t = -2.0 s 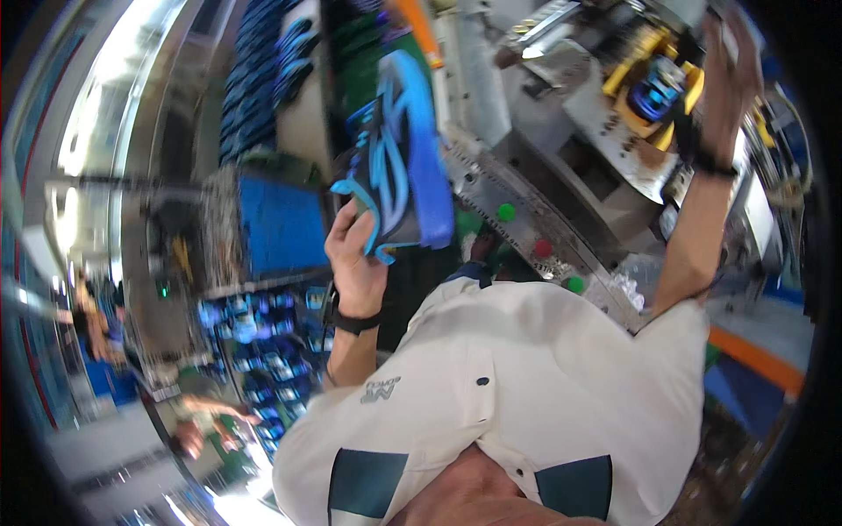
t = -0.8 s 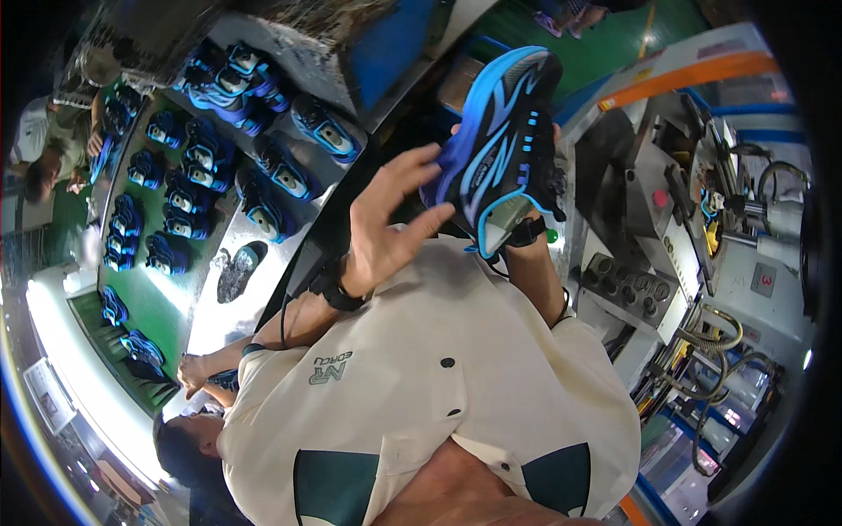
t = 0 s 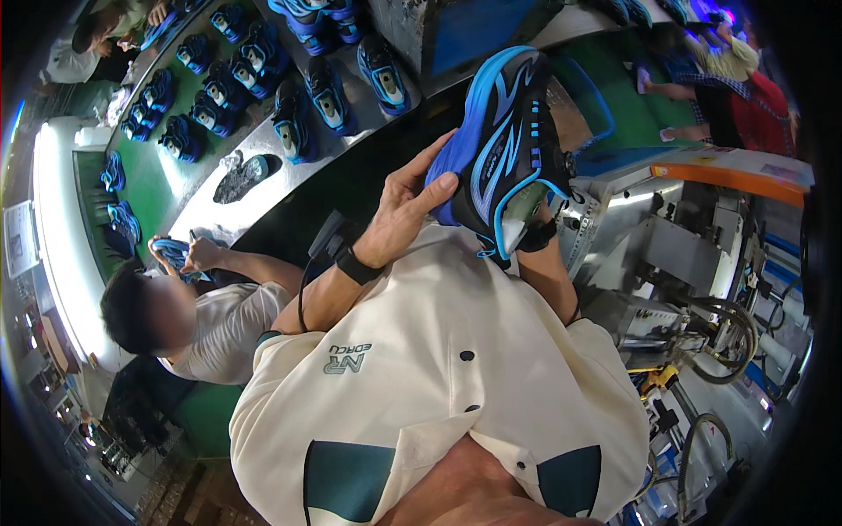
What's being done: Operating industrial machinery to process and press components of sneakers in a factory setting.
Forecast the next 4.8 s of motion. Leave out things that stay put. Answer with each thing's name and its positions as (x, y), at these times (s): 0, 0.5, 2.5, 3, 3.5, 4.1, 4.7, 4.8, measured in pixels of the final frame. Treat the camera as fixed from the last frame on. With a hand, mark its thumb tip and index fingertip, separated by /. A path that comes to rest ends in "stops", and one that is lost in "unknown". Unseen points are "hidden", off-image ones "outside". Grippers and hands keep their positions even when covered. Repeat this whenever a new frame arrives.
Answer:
black and blue sneaker: (503, 151) (490, 140) (293, 42) stops
black and blue sneaker: (680, 354) (680, 354) (680, 354) (680, 354) (680, 354) (659, 308) (692, 199) (676, 180)
black and blue sneaker: hidden hidden hidden hidden (673, 379) (644, 392) (646, 313) (646, 318)
left hand: (455, 178)/(455, 137) (457, 211)/(436, 160) (258, 17)/(252, 21) outside (644, 322)/(647, 308) (652, 305)/(656, 296) (649, 142)/(645, 133) (620, 135)/(616, 123)
right hand: (532, 144)/(504, 124) (558, 136)/(517, 129) unknown

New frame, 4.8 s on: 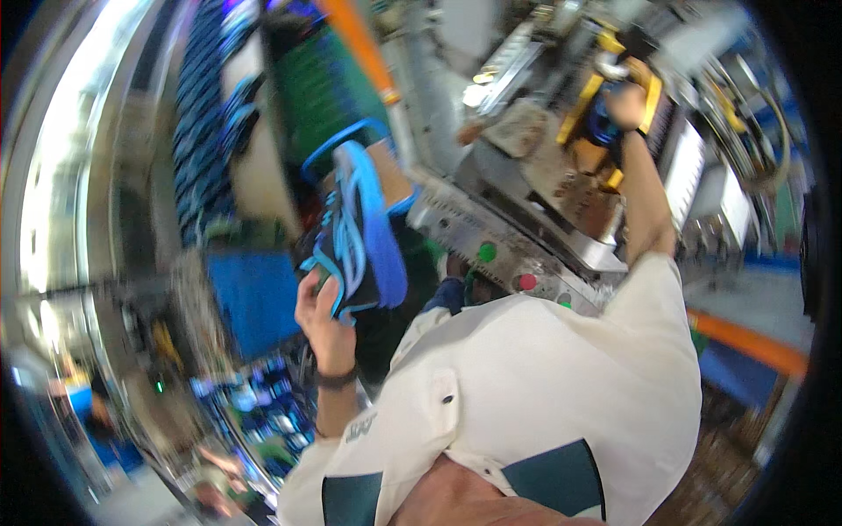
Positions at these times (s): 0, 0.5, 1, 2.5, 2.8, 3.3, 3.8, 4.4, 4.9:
black and blue sneaker: (355, 230) (390, 330) (313, 417) hidden hidden hidden hidden hidden hidden
black and blue sneaker: (608, 112) (640, 121) stops
black and blue sneaker: hidden hidden hidden hidden hidden hidden hidden (81, 280) (83, 323)
left hand: (333, 277)/(326, 266) (378, 365)/(368, 356) (325, 445)/(324, 440) (268, 402)/(278, 397) (203, 517)/(185, 491) outside/(133, 489) (76, 352)/(88, 317) (92, 321)/(89, 330) (75, 343)/(79, 357)
right hand: (606, 86)/(631, 85) (490, 202)/(485, 189) (288, 166)/(279, 155) (189, 241)/(189, 220) (193, 253)/(193, 233) (196, 265)/(195, 245) (196, 241)/(196, 225) (187, 259)/(179, 238) (199, 254)/(190, 235)

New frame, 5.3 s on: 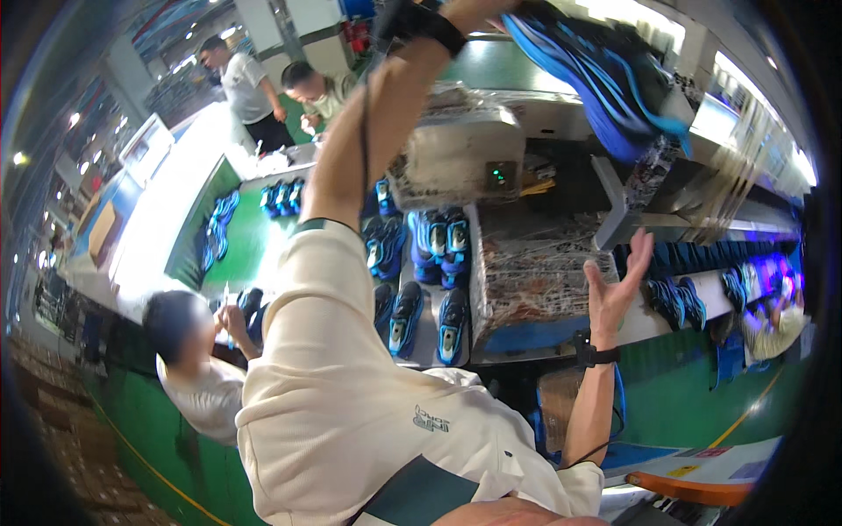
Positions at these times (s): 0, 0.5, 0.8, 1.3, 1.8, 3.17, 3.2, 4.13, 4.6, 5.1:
black and blue sneaker: outside outside outside outside outside (583, 491) (582, 486) (440, 396) (412, 230) (431, 200)
black and blue sneaker: (599, 82) (563, 263) (567, 271) (592, 274) outside outside outside outside hidden hidden
left hand: (510, 8)/outside (530, 220)/(527, 202) (535, 237)/(536, 212) (547, 244)/(551, 215) outside (554, 453)/(564, 446) (551, 448)/(560, 440) (413, 377)/(412, 374) (397, 233)/(395, 236) (432, 205)/(424, 206)
right hand: (589, 261)/(651, 234) (555, 288)/(585, 277) (596, 257)/(628, 214) (590, 294)/(623, 286) outside outside outside (494, 508)/(503, 505) (370, 242)/(361, 220) (532, 33)/(544, 44)

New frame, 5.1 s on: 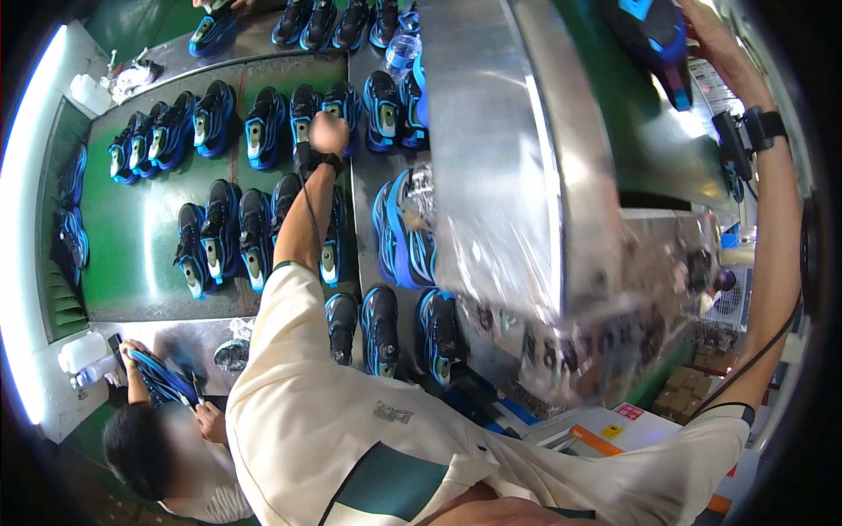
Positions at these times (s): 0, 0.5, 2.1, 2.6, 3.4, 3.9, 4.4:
black and blue sneaker: (338, 116) hidden hidden hidden hidden (342, 194) hidden
black and blue sneaker: hidden hidden (526, 502) (548, 503) (497, 479) (374, 358) (270, 213)
black and blue sneaker: (651, 39) (654, 63) outside (528, 514) outside stops
left hand: (338, 119)/(325, 119) (359, 220)/(357, 221) (508, 492)/(517, 484) (528, 472)/(536, 471) (460, 455)/(457, 446) (330, 343)/(326, 335) (299, 217)/(285, 219)

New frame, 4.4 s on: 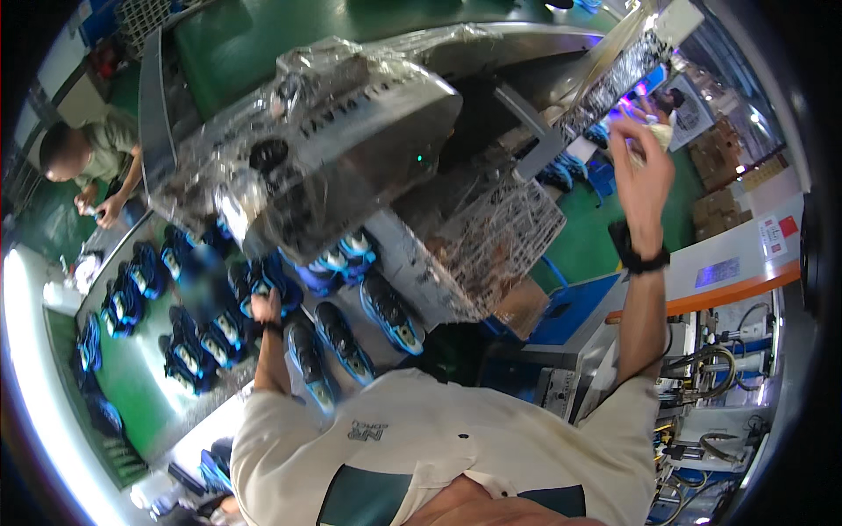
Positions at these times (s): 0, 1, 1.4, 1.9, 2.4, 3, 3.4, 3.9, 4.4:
black and blue sneaker: (635, 485) (635, 485) (635, 485) (635, 485) (635, 485) (659, 462) (614, 391) (579, 429) (475, 444)
black and blue sneaker: hidden outside (577, 66) (616, 405) (564, 495) (604, 482) (587, 435) (616, 459) (616, 459)
left hand: (298, 275)/(289, 282) (337, 280)/(340, 277) (421, 225)/(487, 227) (603, 389)/(612, 379) (612, 450)/(609, 437) (613, 427)/(613, 424) (586, 380)/(584, 370) (523, 418)/(521, 403) (416, 428)/(411, 410)
right hand: (622, 144)/(624, 132) outside (661, 68)/(652, 59) (618, 429)/(630, 411) (563, 510)/(565, 515) (620, 482)/(618, 491) (609, 426)/(614, 441) (543, 409)/(547, 405) (560, 384)/(565, 379)

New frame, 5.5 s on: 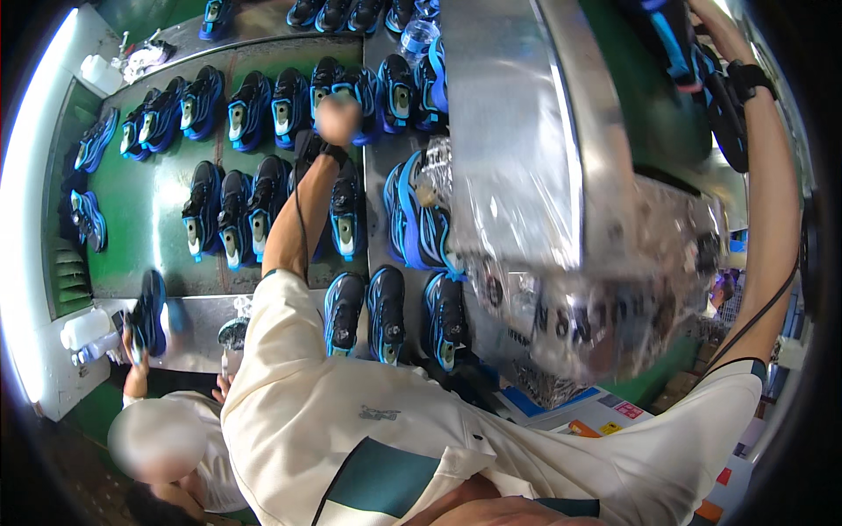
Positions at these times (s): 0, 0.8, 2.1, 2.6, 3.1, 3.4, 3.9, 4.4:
black and blue sneaker: hidden hidden (524, 499) (525, 498) (567, 457) (538, 456) (494, 458) (396, 314)
black and blue sneaker: (664, 37) (748, 213) outside outside (511, 502) (533, 521) (533, 521) hidden
left hand: (346, 106)/(331, 105) (489, 361)/(490, 355) (519, 501)/(521, 492) (534, 487)/(531, 485) (556, 443)/(558, 437) (522, 447)/(519, 438) (469, 456)/(467, 445) (353, 322)/(350, 315)

